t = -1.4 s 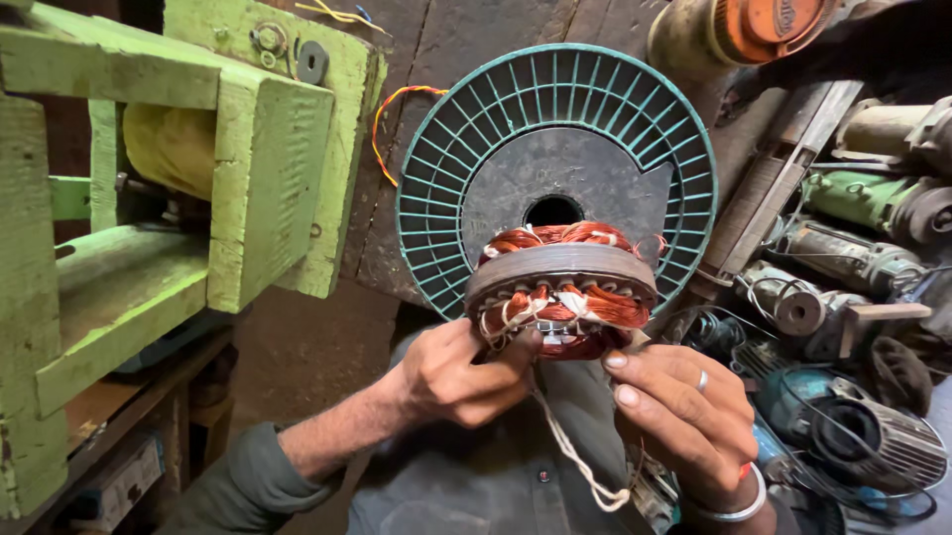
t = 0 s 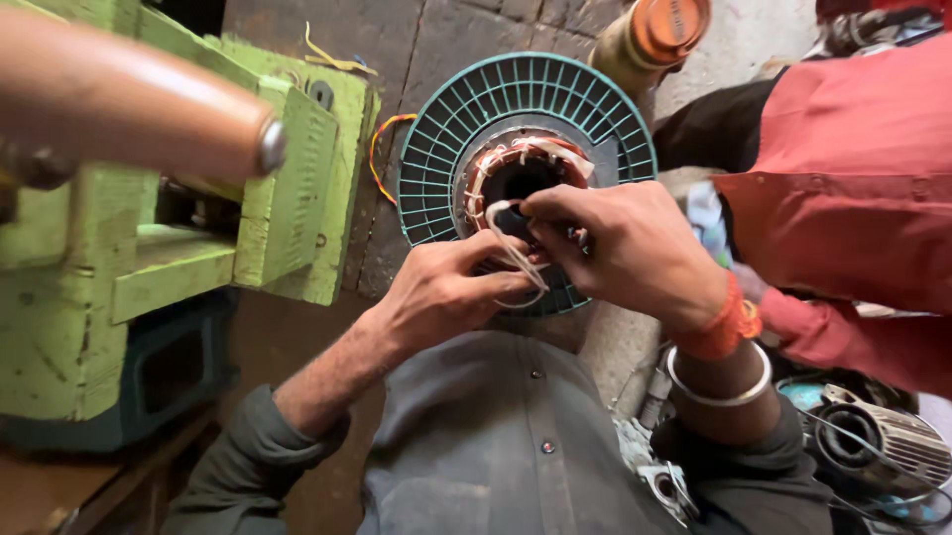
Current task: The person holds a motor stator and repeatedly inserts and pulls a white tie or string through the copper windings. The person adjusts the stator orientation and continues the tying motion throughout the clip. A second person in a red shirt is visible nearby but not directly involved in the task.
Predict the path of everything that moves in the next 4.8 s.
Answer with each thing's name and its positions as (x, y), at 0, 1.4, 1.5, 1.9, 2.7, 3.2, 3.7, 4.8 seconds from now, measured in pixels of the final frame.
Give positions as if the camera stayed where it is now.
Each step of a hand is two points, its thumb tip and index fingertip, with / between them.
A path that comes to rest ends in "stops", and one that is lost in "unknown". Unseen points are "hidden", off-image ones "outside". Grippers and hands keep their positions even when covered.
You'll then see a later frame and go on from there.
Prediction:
motor stator with copper windings: (527, 193) (521, 201) (521, 201) (521, 201) (530, 202) (535, 215) (527, 212) (532, 205)
white lacing string: (516, 260) (538, 269) (543, 273) (543, 300) (606, 294) (534, 282) (569, 173) (537, 267)
left hand: (507, 287)/(532, 278) (530, 330)/(551, 318) (538, 331)/(546, 319) (565, 304)/(520, 324) (526, 272)/(526, 243) (520, 281)/(524, 262) (513, 275)/(520, 257) (523, 266)/(515, 256)
right hand: (543, 237)/(534, 210) (569, 306)/(555, 305) (582, 287)/(552, 280) (610, 300)/(551, 280) (728, 370)/(717, 372) (529, 302)/(550, 285) (540, 180)/(582, 230) (548, 278)/(559, 278)

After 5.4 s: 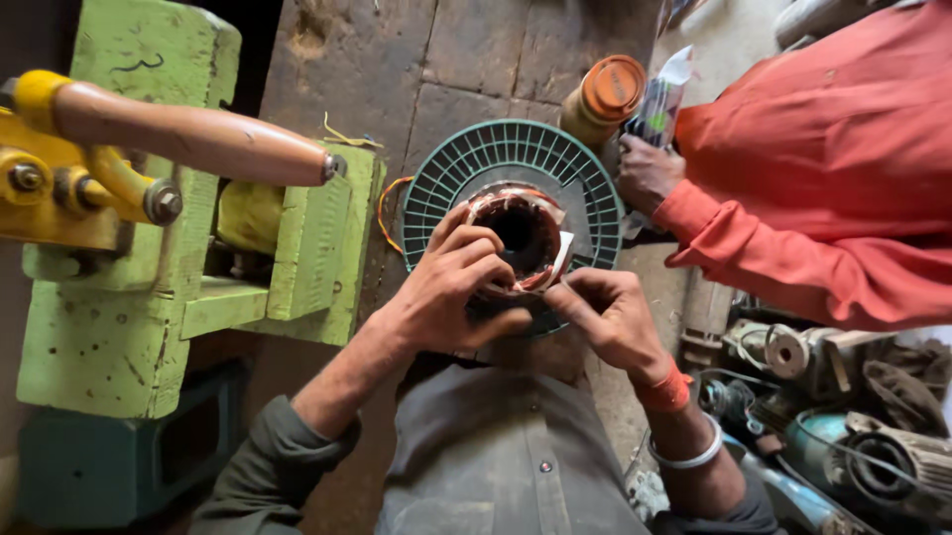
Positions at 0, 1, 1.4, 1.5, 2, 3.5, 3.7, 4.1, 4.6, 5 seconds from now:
white lacing string: (541, 287) (631, 373) (631, 415) (631, 406) (706, 424) (530, 321) (553, 323) (558, 334) (559, 360) (583, 359)
copper wire needle: hidden (726, 386) (658, 321) hidden hidden hidden hidden hidden hidden hidden
left hand: (519, 318)/(507, 283) (611, 417)/(596, 379) (589, 507)/(597, 441) (602, 483)/(608, 421) (684, 464)/(715, 435) (542, 343)/(532, 306) (543, 337)/(538, 315) (539, 359)/(562, 323) (552, 367)/(547, 348) (547, 363)/(552, 356)
right hand: (550, 293)/(547, 297) (678, 378)/(683, 368) (637, 358)/(670, 359) (627, 356)/(672, 349) (699, 418)/(731, 407) (561, 341)/(571, 325) (571, 341)/(579, 323) (587, 352)/(574, 329) (573, 349)/(575, 329) (607, 384)/(606, 375)

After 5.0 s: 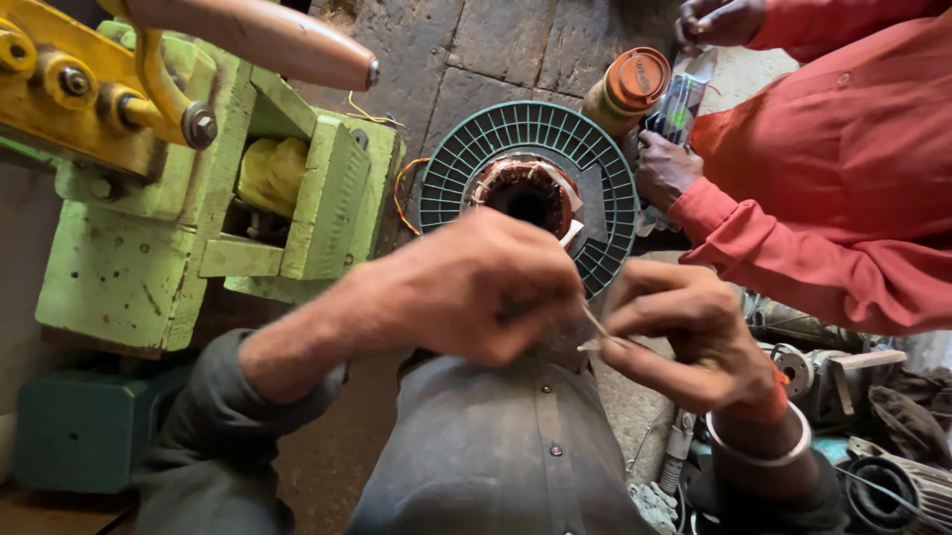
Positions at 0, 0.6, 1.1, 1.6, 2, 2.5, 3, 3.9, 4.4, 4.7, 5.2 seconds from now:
motor stator with copper windings: (524, 196) (524, 196) (524, 196) (524, 196) (514, 208) (536, 253) (546, 274) (525, 211) stops
white lacing string: (592, 322) (531, 354) (495, 310) (434, 288) (582, 342) (567, 394) (565, 385) (523, 278) (570, 297) (551, 284) (561, 285)
copper wire needle: hidden hidden (571, 392) (621, 278) (596, 234) (582, 308) (567, 307) hidden hidden hidden (591, 306)
left hand: (556, 321)/(562, 312) (504, 411)/(515, 241) (537, 402)/(526, 407) (597, 365)/(581, 360) (536, 284)/(520, 256) (510, 324)/(524, 300) (514, 329)/(526, 315) (535, 325)/(520, 318) (566, 329)/(574, 312) (536, 355)/(560, 338) (545, 306)/(572, 285)
right hand: (613, 353)/(613, 345) (594, 402)/(594, 384) (608, 387)/(611, 378) (619, 309)/(626, 306) (633, 257)/(650, 255) (588, 335)/(600, 310) (589, 314)/(577, 301) (555, 272)/(540, 249) (685, 311)/(684, 287) (587, 324)/(571, 312) (662, 361)/(626, 356)

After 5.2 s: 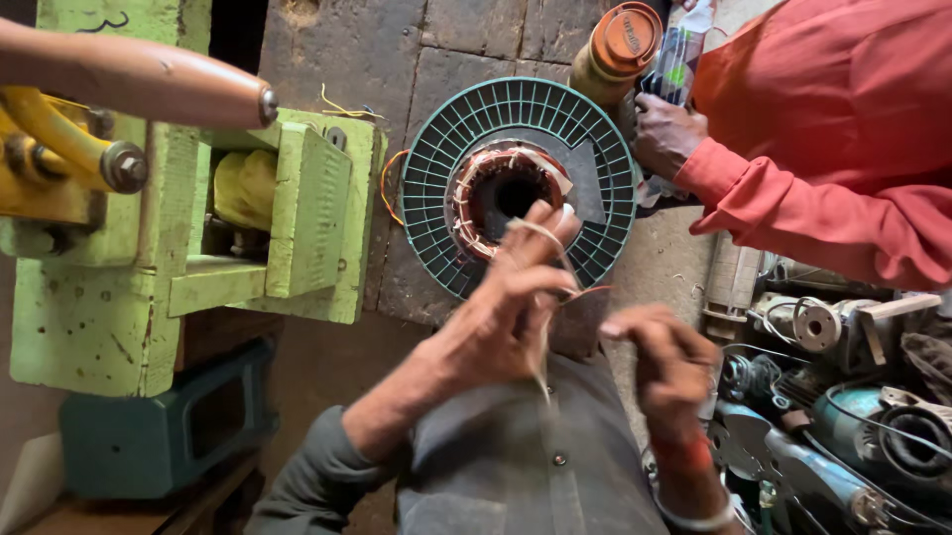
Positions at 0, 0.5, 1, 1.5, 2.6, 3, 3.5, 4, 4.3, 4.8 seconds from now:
white lacing string: (553, 275) (558, 277) (544, 278) (563, 283) (568, 276) (528, 257) (570, 270) (651, 305) (626, 382) (498, 279)
left hand: (537, 299)/(559, 279) (486, 323)/(542, 247) (503, 324)/(546, 235) (534, 271)/(522, 243) (530, 278)/(523, 261) (530, 274)/(517, 264) (525, 292)/(521, 246) (558, 358)/(581, 273) (584, 369)/(589, 328) (478, 297)/(503, 314)
right hand: (667, 344)/(629, 341) (580, 311)/(608, 277) (530, 310)/(551, 280) (677, 342)/(669, 362) (580, 291)/(587, 282) (526, 245)/(552, 247) (599, 300)/(605, 283) (771, 328)/(788, 323) (689, 324)/(688, 324) (529, 376)/(531, 358)

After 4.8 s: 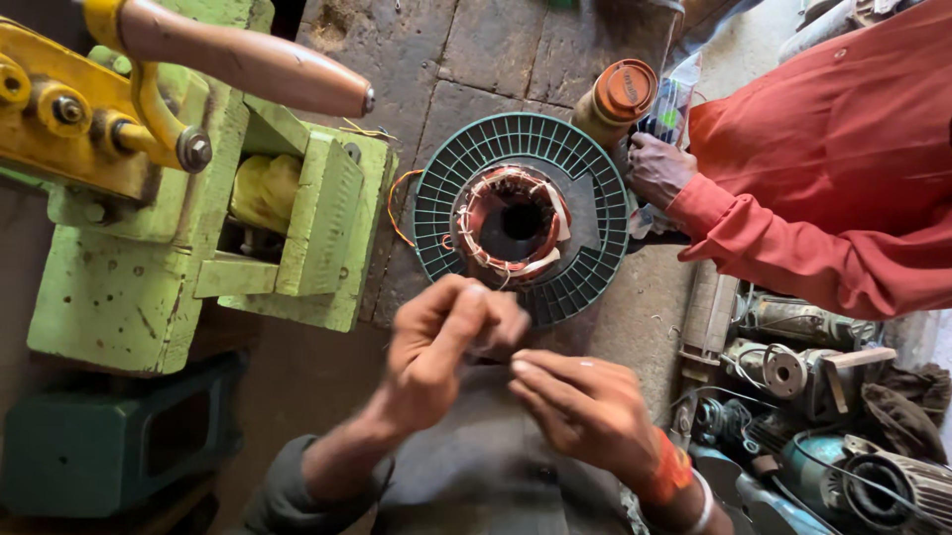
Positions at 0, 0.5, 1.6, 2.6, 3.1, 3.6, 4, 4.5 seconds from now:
motor stator with copper windings: (510, 223) (510, 223) (519, 240) (513, 219) stops
white lacing string: (503, 287) (486, 310) (547, 383) (530, 286) (481, 291) (544, 285) (528, 285) (557, 274)
copper wire needle: hidden (551, 357) (554, 281) hidden hidden (568, 270) hidden hidden
left hand: (485, 301)/(507, 320) (507, 395)/(477, 421) (497, 318)/(506, 303) (494, 291)/(504, 263) (515, 341)/(498, 337) (535, 329)/(552, 314) (529, 333)/(534, 316) (558, 316)/(579, 296)
right hand: (525, 383)/(530, 364) (661, 287)/(654, 302) (571, 294)/(583, 281) (543, 253)/(530, 233) (529, 329)/(525, 313) (618, 283)/(604, 267) (565, 300)/(547, 292) (609, 336)/(597, 343)

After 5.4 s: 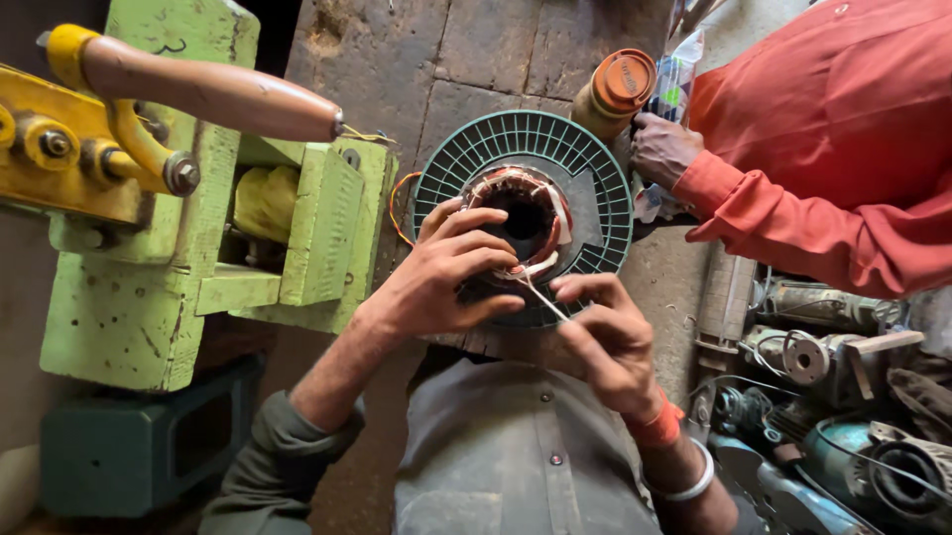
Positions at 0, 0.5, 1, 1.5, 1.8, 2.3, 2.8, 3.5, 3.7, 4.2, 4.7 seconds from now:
white lacing string: (544, 300) (526, 277) (527, 264) (528, 277) (524, 277) (566, 295) (617, 346) (586, 339) (570, 356) (497, 306) (457, 300)
copper wire needle: hidden hidden hidden hidden hidden hidden (636, 236) (608, 268) (600, 278) (572, 373) (578, 283)
left hand: (512, 305)/(511, 271) (524, 288)/(516, 270) (518, 285)/(510, 273) (526, 291)/(509, 275) (528, 294)/(506, 282) (541, 320)/(533, 251) (582, 395)/(583, 371) (566, 369)/(571, 312) (545, 331)/(549, 316) (551, 388)/(541, 388) (598, 396)/(578, 346)
right hand: (554, 325)/(558, 335) (533, 300)/(546, 288) (538, 261)/(549, 251) (553, 296)/(555, 288) (536, 266)/(552, 265) (610, 332)/(611, 319) (646, 314)/(663, 301) (603, 330)/(603, 329) (568, 336)/(574, 340) (591, 351)/(584, 357) (602, 320)/(593, 316)

